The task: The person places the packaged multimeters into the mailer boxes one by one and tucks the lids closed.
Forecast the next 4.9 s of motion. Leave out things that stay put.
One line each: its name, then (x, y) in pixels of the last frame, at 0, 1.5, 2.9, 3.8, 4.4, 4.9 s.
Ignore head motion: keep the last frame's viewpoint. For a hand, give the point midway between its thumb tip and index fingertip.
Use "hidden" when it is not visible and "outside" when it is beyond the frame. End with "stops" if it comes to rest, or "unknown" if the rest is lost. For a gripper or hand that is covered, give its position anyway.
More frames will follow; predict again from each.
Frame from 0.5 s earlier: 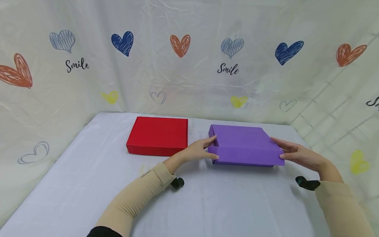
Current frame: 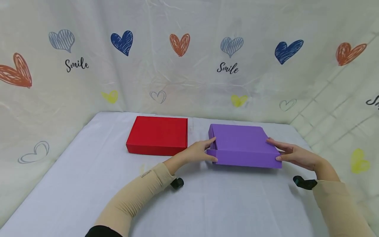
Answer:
left hand: (222, 148) (217, 162) (220, 167) (222, 167) (220, 167) (221, 158)

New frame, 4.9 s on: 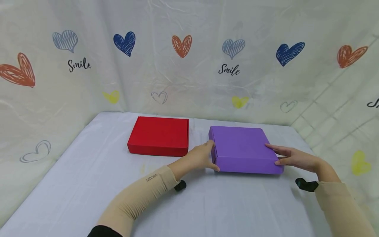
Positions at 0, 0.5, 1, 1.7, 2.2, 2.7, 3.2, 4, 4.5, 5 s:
right hand: (276, 154) (277, 154) (280, 156) (284, 168) (283, 172) (287, 172) (287, 173) (283, 167) (281, 155) (276, 156)

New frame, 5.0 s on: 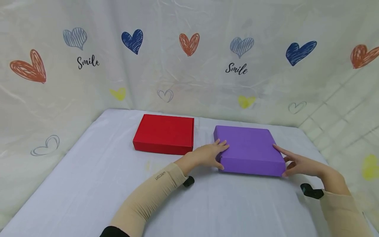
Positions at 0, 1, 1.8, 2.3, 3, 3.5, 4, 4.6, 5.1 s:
purple mailer box: (248, 150) (248, 149) (248, 149) (248, 148) (239, 141) stops
right hand: (283, 158) (281, 160) (279, 158) (278, 157) (268, 150) stops

